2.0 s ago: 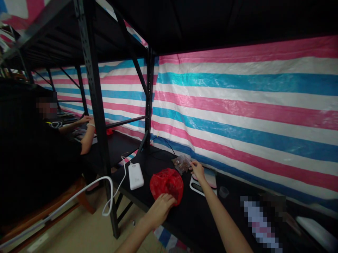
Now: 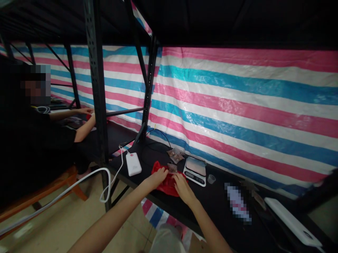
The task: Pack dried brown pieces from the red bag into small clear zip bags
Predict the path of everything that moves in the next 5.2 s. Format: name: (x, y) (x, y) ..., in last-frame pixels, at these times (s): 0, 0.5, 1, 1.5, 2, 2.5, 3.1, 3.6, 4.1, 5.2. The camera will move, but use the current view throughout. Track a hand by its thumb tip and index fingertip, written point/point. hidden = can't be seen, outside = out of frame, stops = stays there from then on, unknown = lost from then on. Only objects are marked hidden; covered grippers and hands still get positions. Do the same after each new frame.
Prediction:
red plastic bag: (167, 182) (167, 182) (167, 183) (170, 188) (172, 187) (175, 188) (180, 188) (180, 189) (176, 186) (183, 189)
small clear zip bag: (172, 168) (178, 171) (178, 171) (178, 171) (178, 171) (178, 171) hidden hidden (185, 169) (194, 163)
left hand: (163, 182)/(168, 174) (157, 187)/(164, 177) (151, 191)/(159, 177) (160, 190)/(167, 179) (165, 184)/(169, 181) (165, 182)/(167, 180) (175, 185)/(177, 183) (173, 174)/(172, 173) (173, 185)/(177, 181) (186, 161)/(185, 172)
right hand: (177, 183)/(171, 180) (177, 190)/(174, 173) (185, 175)/(179, 168) (180, 189)/(179, 184) (183, 187)/(179, 181) (186, 198)/(179, 182) (185, 198)/(182, 183) (187, 172)/(183, 171) (185, 171)/(185, 171) (189, 161)/(188, 164)

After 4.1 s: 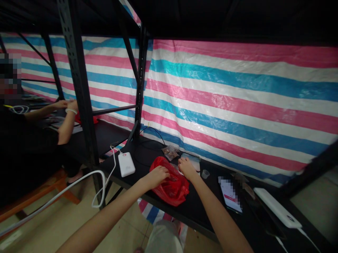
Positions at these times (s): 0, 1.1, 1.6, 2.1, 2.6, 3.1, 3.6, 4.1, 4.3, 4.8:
small clear zip bag: (178, 167) (187, 163) (185, 174) (186, 169) (187, 166) (191, 167) (193, 167) (183, 172) (184, 176) (186, 177)
left hand: (167, 183)/(171, 179) (180, 159)/(179, 170) (179, 163)/(179, 164) (181, 161)/(178, 165) (177, 160)/(177, 166) (183, 164)/(180, 169) (178, 160)/(176, 164) (175, 172)/(174, 166) (178, 175)/(178, 169) (177, 167)/(175, 168)
right hand: (180, 167)/(179, 168) (183, 159)/(182, 161) (180, 165)/(178, 164) (183, 161)/(180, 162) (182, 161)/(181, 162) (183, 164)/(179, 159) (186, 162)/(183, 162) (186, 173)/(182, 165) (182, 170)/(180, 165) (185, 170)/(182, 169)

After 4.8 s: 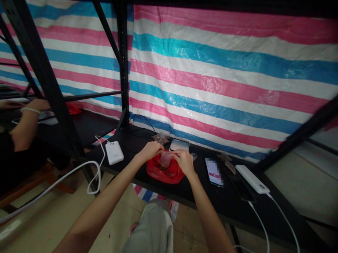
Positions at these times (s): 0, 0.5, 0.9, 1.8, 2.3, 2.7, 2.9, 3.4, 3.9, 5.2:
small clear zip bag: (166, 159) (167, 154) (170, 152) (175, 160) (169, 175) (173, 158) (176, 149) (177, 140) stops
left hand: (165, 152)/(163, 153) (164, 156)/(163, 153) (165, 157)/(165, 156) (171, 164)/(170, 165) (172, 180)/(174, 178) (173, 157)/(174, 156) (175, 151)/(176, 151) (177, 144)/(175, 145) stops
right hand: (172, 154)/(170, 154) (175, 151)/(173, 150) (178, 149)/(177, 148) (178, 157)/(177, 151) (170, 163)/(169, 160) (175, 157)/(177, 152) (178, 151)/(180, 151) (181, 145)/(179, 147) stops

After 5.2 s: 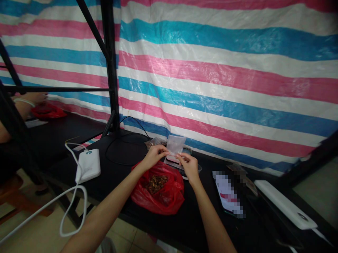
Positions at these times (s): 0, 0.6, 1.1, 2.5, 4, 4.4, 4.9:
small clear zip bag: (175, 147) (174, 147) (173, 150) (208, 162) stops
small clear zip bag: hidden hidden hidden (156, 144) (170, 159) (170, 158) (167, 159)
left hand: (170, 152)/(169, 154) (170, 154)/(170, 156) (171, 156)/(170, 158) (153, 152)/(159, 148) (171, 158)/(169, 161) (171, 160)/(171, 162) (163, 156)/(161, 158)
right hand: (177, 155)/(177, 155) (177, 155)/(176, 157) (174, 157)/(173, 158) (215, 155)/(216, 162) (172, 160)/(172, 157) (173, 159)/(173, 160) (170, 160)/(171, 164)

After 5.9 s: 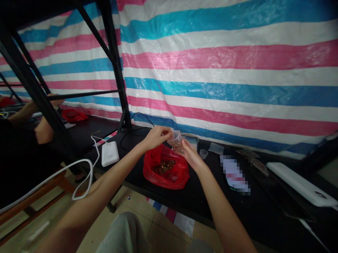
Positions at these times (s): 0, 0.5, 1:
small clear zip bag: (176, 142) (179, 138) (171, 146)
left hand: (174, 134)/(171, 139) (156, 162)/(161, 153) (149, 143)/(150, 146)
right hand: (182, 141)/(179, 137) (184, 140)/(184, 136) (177, 145)/(176, 140)

